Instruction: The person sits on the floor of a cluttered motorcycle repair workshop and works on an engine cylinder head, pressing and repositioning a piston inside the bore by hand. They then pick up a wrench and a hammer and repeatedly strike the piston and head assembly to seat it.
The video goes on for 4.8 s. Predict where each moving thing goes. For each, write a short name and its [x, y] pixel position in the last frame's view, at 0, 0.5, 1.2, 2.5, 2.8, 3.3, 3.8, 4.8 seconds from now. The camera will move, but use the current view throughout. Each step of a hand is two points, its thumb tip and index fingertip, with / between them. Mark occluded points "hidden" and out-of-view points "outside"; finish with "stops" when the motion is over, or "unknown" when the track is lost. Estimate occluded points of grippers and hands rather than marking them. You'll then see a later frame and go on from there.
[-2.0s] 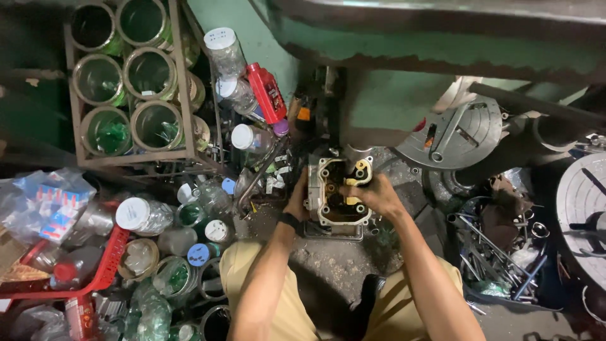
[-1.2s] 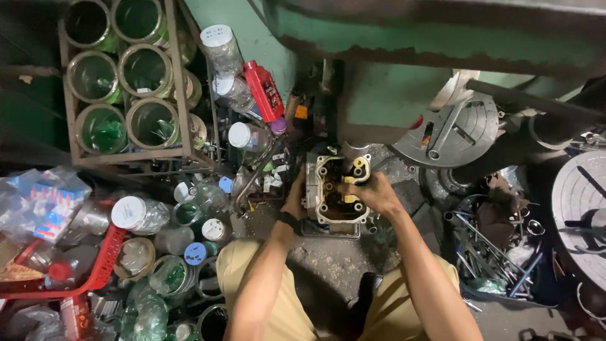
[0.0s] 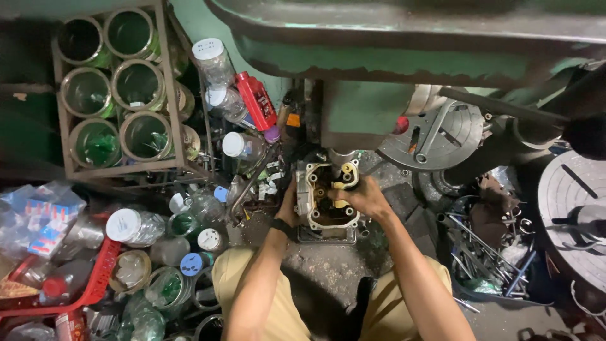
left hand: [294, 177]/[314, 180] [294, 175]/[313, 179] [294, 173]/[313, 178] [293, 176]/[310, 181] [293, 176]/[312, 180] [293, 173]/[312, 180] [295, 172]/[311, 180] [272, 162]/[276, 160]

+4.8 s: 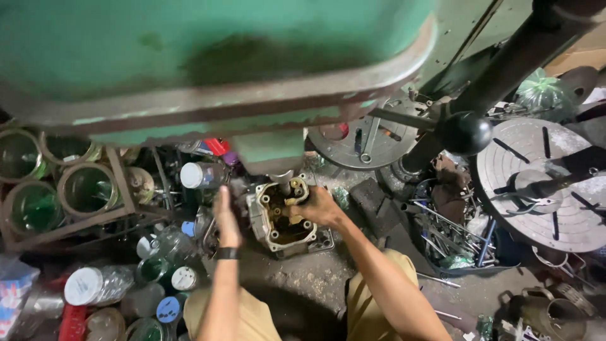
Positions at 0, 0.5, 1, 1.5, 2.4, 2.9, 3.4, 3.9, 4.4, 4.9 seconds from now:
left hand: [223, 188]/[229, 185] [283, 142]/[271, 122] [314, 145]/[340, 131] [303, 136]/[326, 125] [249, 195]/[271, 192] [246, 189]/[273, 186] [249, 191]/[275, 188] [250, 189]/[274, 189] [252, 190]/[272, 192] [252, 188]/[276, 188]

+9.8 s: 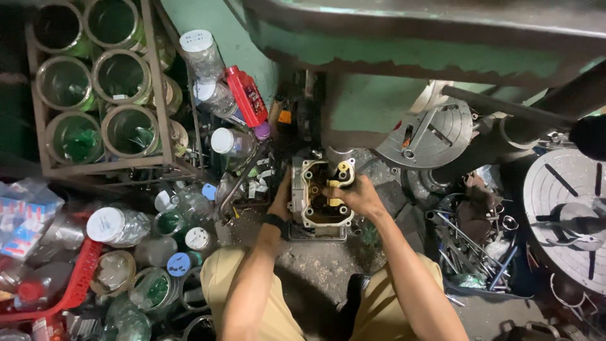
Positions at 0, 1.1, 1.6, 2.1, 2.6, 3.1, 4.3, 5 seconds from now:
left hand: [289, 168]/[308, 174] [287, 170]/[305, 179] [226, 158]/[264, 140] [195, 180]/[254, 150] [270, 188]/[259, 162] [260, 182]/[262, 176] [281, 167]/[303, 177] [282, 170]/[302, 175]

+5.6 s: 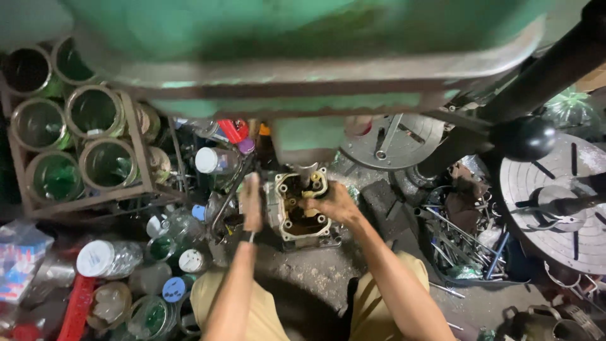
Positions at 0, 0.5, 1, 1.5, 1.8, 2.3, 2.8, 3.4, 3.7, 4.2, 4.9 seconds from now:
left hand: [255, 178]/[256, 177] [307, 153]/[302, 137] [312, 151]/[315, 142] [275, 167]/[290, 166] [296, 129]/[316, 134] [231, 143]/[259, 145] [269, 187]/[288, 184] [265, 182]/[291, 181] [265, 179]/[292, 181] [268, 181]/[291, 184] [271, 181]/[293, 182]

